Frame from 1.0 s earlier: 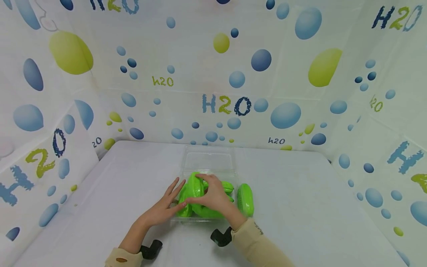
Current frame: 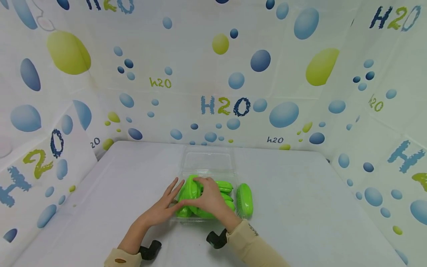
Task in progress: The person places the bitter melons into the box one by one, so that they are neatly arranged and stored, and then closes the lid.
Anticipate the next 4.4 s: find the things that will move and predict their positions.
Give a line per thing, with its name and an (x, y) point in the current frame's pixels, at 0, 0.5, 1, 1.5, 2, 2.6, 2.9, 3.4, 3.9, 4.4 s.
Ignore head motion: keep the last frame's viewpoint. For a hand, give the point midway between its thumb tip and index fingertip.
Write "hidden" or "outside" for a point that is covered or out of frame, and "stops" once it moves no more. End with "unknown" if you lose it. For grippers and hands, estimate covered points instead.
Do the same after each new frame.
right hand: (181, 190) (186, 188) (192, 182) (199, 178) (208, 176) (222, 174) (229, 174) (238, 177) (241, 181) (241, 186)

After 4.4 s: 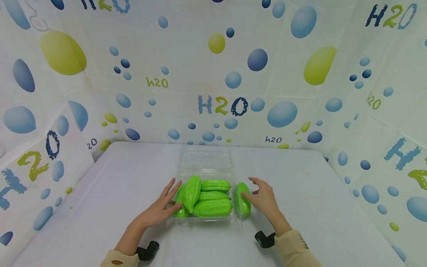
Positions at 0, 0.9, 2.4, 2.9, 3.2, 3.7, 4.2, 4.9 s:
green bitter melon: (242, 200) (244, 199) (250, 182) (241, 183) (236, 186) (228, 189) stops
clear plastic box with hinged lid: (204, 185) (204, 185) hidden (210, 186) (213, 185) stops
right hand: (240, 186) (237, 190) (242, 175) (234, 177) (229, 183) (223, 187) (219, 184) (220, 184)

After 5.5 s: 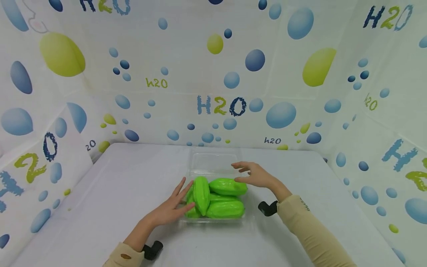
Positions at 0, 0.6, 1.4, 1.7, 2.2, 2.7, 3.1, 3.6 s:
clear plastic box with hinged lid: (216, 186) (216, 186) (216, 187) (216, 186) (215, 180) (216, 189) (216, 195) (216, 197)
left hand: (188, 191) (177, 160) (183, 160) (184, 159) (180, 157) (177, 170) (176, 185) (176, 201)
right hand: (227, 172) (236, 160) (239, 164) (238, 162) (241, 158) (247, 166) (247, 183) (247, 200)

